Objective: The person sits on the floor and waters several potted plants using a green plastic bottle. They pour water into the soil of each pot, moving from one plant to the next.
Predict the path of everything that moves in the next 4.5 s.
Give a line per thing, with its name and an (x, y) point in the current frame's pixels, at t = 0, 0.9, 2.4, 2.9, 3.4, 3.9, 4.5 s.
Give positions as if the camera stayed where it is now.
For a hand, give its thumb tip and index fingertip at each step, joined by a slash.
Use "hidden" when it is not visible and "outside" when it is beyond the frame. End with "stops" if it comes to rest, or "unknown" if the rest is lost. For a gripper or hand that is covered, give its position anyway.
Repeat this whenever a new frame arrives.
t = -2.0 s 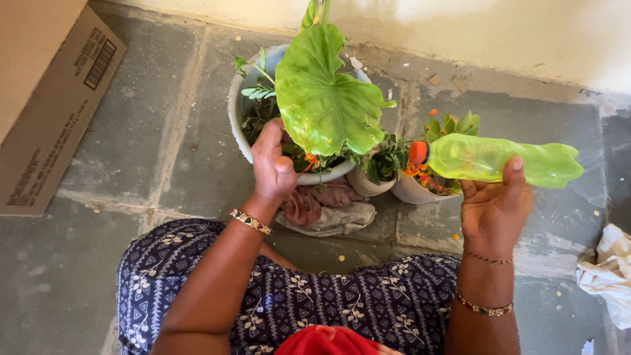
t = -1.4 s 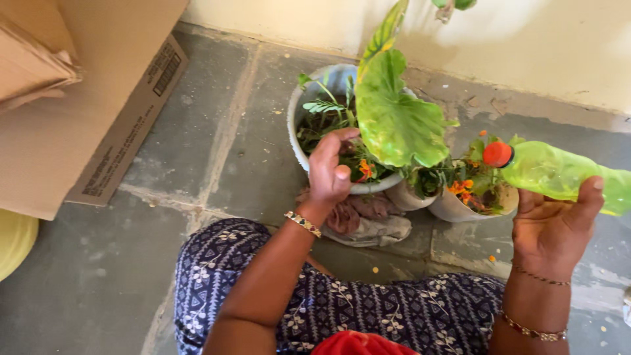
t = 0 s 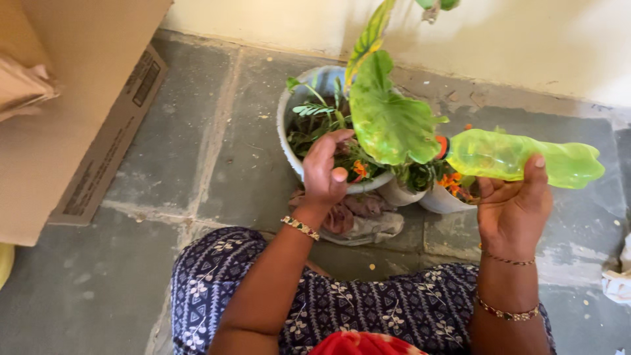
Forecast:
green plastic bottle with orange cap: (521, 158) (555, 175) (620, 186) (611, 184) (601, 183) (595, 180) (596, 181)
right hand: (543, 157)/(522, 142) (569, 176)/(569, 161) outside/(626, 176) outside/(622, 176) (627, 182)/(615, 176) (618, 177)/(608, 172) (622, 178)/(607, 173)

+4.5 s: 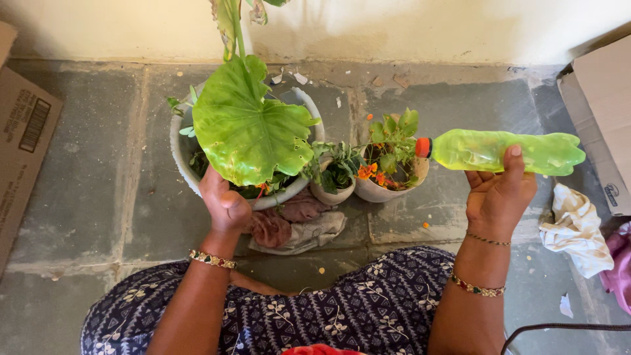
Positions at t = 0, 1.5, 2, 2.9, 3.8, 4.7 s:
green plastic bottle with orange cap: (501, 152) (512, 158) (503, 156) (475, 152) (489, 155) (474, 152)
left hand: (227, 197)/(234, 146) (223, 193)/(235, 147) (224, 197)/(234, 146) (225, 198)/(239, 146) (225, 196)/(236, 145) (228, 172)/(229, 152)
right hand: (521, 147)/(511, 141) (529, 152)/(524, 149) (521, 152)/(514, 148) (487, 148)/(485, 137) (505, 150)/(501, 141) (489, 149)/(484, 141)

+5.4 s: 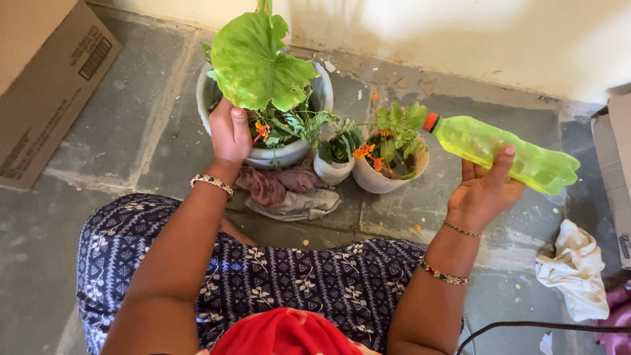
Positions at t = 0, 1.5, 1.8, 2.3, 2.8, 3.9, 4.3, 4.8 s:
green plastic bottle with orange cap: (501, 151) (500, 152) (521, 160) (516, 158) (516, 158) (498, 151) stops
right hand: (513, 149)/(520, 146) (508, 149)/(520, 150) (526, 155)/(547, 157) (522, 152)/(537, 154) (535, 155)/(528, 151) (503, 149)/(526, 148) (498, 147)/(519, 146) (502, 148)/(517, 148)

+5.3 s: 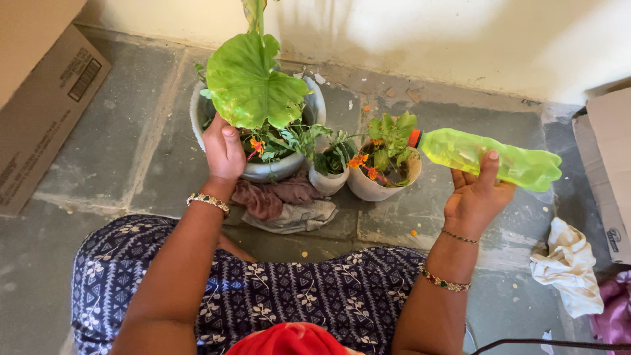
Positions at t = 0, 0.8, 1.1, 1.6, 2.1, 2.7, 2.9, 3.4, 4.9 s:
green plastic bottle with orange cap: (485, 158) (502, 161) (491, 158) (492, 157) (495, 157) (484, 154) stops
right hand: (496, 153)/(501, 151) (506, 155)/(525, 157) (500, 154)/(512, 152) (511, 156)/(503, 151) (514, 155)/(506, 149) (501, 152)/(494, 147) (493, 150)/(497, 148) (489, 150)/(502, 151) (496, 151)/(491, 147)

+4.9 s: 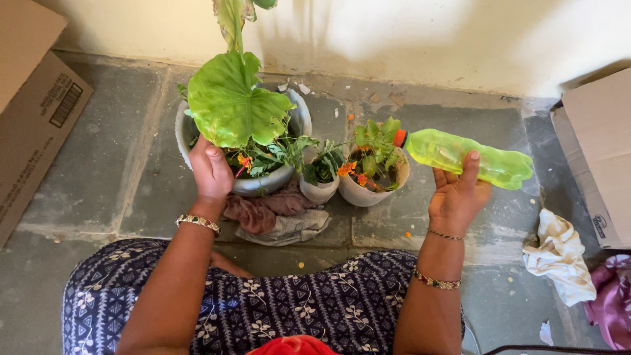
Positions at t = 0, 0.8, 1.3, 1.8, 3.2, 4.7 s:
right hand: (478, 154)/(473, 150) (472, 154)/(487, 151) (468, 152)/(482, 148) (481, 156)/(473, 150) (491, 158)/(475, 152) (472, 153)/(479, 151)

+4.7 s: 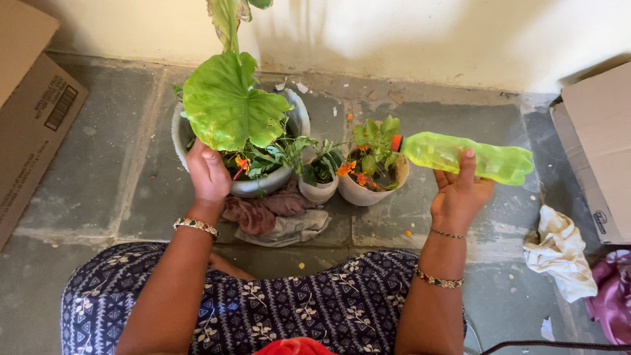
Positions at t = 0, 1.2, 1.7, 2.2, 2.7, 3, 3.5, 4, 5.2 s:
green plastic bottle with orange cap: (462, 157) (472, 160) (476, 161) (484, 163) (486, 163) (486, 162) (487, 163) (480, 160) (461, 158)
right hand: (472, 152)/(479, 150) (482, 155)/(487, 154) (488, 156)/(490, 154) (491, 156)/(505, 157) (492, 156)/(507, 156) (493, 156)/(509, 153) (494, 157)/(511, 156) (486, 155)/(500, 154) (462, 154)/(487, 150)

